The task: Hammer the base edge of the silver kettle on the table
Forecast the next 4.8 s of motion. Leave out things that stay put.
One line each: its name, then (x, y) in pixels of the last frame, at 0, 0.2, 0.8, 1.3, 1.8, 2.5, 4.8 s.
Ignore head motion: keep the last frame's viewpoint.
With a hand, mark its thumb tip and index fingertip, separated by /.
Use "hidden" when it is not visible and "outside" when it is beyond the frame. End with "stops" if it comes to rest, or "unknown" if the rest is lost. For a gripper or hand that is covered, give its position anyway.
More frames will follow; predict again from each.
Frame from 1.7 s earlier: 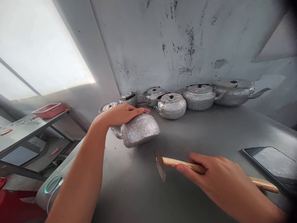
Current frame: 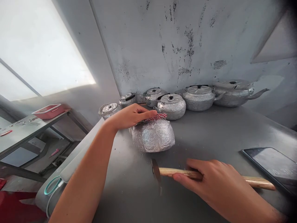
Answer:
small silver kettle with cord-wrapped handle: (154, 134) (154, 134) (154, 134) (151, 132) (150, 133) (145, 126) (160, 140)
wooden-handled hammer: (193, 175) (193, 175) (193, 176) (193, 176) (193, 177) (193, 177) (184, 169)
left hand: (160, 113)/(138, 119) (162, 117)/(144, 125) (161, 117)/(147, 126) (155, 113)/(148, 122) (153, 115)/(150, 121) (137, 109)/(142, 112) (185, 136)/(172, 120)
right hand: (176, 171)/(202, 187) (176, 171)/(201, 187) (176, 172)/(201, 188) (176, 171)/(200, 186) (177, 173)/(201, 187) (178, 174)/(201, 187) (176, 171)/(176, 176)

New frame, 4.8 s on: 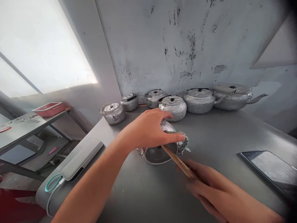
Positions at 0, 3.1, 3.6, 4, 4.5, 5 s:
small silver kettle with cord-wrapped handle: (162, 141) (168, 129) (167, 128) (167, 129) stops
wooden-handled hammer: (185, 169) (187, 171) (183, 165) (182, 163) (184, 163) (179, 173)
left hand: (188, 138)/(174, 122) (184, 145)/(177, 117) (184, 142)/(172, 112) (184, 143)/(172, 112) (187, 146)/(174, 113) (182, 151)/(174, 115)
right hand: (178, 171)/(177, 176) (182, 174)/(182, 185) (179, 161)/(183, 181) (179, 164)/(182, 179) (182, 165)/(180, 173) (177, 174)/(180, 192)

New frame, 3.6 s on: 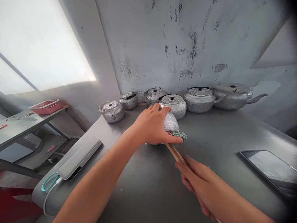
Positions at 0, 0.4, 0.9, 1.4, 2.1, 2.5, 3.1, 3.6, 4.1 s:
small silver kettle with cord-wrapped handle: (166, 126) (166, 127) (167, 128) (167, 129) (167, 130) (166, 130) (163, 129) (168, 130) (172, 134)
wooden-handled hammer: (182, 164) (181, 161) (183, 162) (178, 172) (178, 170) (181, 168) (177, 170) (179, 169) (183, 172)
left hand: (184, 141)/(172, 110) (184, 142)/(172, 111) (187, 145)/(174, 111) (181, 150)/(174, 113) (176, 149)/(177, 114) (178, 147)/(175, 114) (168, 145)/(168, 113) (176, 148)/(176, 114) (189, 151)/(178, 117)
right hand: (178, 160)/(182, 179) (179, 163)/(181, 178) (181, 164)/(179, 172) (176, 173)/(178, 191) (175, 166)/(182, 188) (175, 166)/(184, 189) (172, 179)/(169, 175) (178, 166)/(176, 180) (179, 159)/(178, 181)

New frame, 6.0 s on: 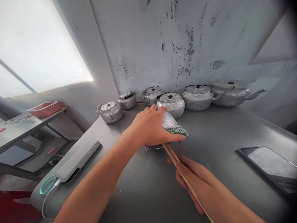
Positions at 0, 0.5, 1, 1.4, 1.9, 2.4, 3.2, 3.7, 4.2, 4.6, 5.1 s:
small silver kettle with cord-wrapped handle: (166, 128) (166, 128) (171, 132) (172, 132) (172, 131) (171, 131) (171, 130) (171, 130) (168, 129) (168, 131) (170, 132)
wooden-handled hammer: (177, 164) (180, 164) (182, 169) (182, 170) (183, 169) (180, 168) (180, 169) (182, 167) (178, 167) (177, 170) (180, 170)
left hand: (186, 138)/(167, 110) (186, 139)/(167, 111) (198, 152)/(174, 116) (194, 148)/(175, 115) (194, 147)/(175, 117) (194, 146)/(174, 116) (192, 148)/(174, 115) (192, 147)/(175, 114) (184, 148)/(173, 115) (180, 150)/(177, 115) (181, 152)/(180, 116)
right hand: (176, 160)/(171, 171) (176, 162)/(176, 174) (174, 158)/(179, 177) (177, 160)/(185, 184) (177, 168)/(173, 164) (175, 162)/(175, 177) (175, 162)/(177, 180) (178, 163)/(178, 181) (174, 163)/(172, 178) (176, 166)/(182, 190) (178, 166)/(180, 188)

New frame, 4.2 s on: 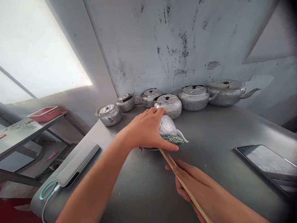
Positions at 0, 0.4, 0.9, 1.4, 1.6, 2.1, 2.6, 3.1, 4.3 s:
left hand: (178, 149)/(169, 117) (175, 150)/(172, 117) (176, 153)/(175, 117) (184, 148)/(172, 115) (184, 148)/(173, 113) (182, 146)/(171, 113) (178, 146)/(169, 113) (186, 153)/(171, 112) (188, 140)/(168, 113)
right hand: (170, 163)/(169, 179) (173, 167)/(179, 190) (174, 166)/(177, 188) (176, 161)/(172, 175) (175, 163)/(170, 173) (176, 163)/(174, 179) (176, 163)/(177, 182) (177, 158)/(178, 182) (172, 164)/(170, 180)

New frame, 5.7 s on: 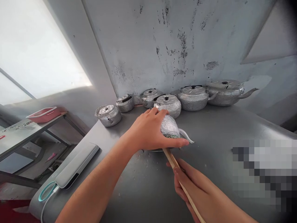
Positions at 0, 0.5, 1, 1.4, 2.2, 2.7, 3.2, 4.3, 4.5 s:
left hand: (190, 145)/(170, 114) (186, 138)/(169, 111) (188, 145)/(169, 110) (186, 139)/(167, 111) (185, 135)/(166, 110) (178, 127)/(162, 109) (180, 129)/(163, 109) (185, 139)/(168, 111) (186, 140)/(168, 111)

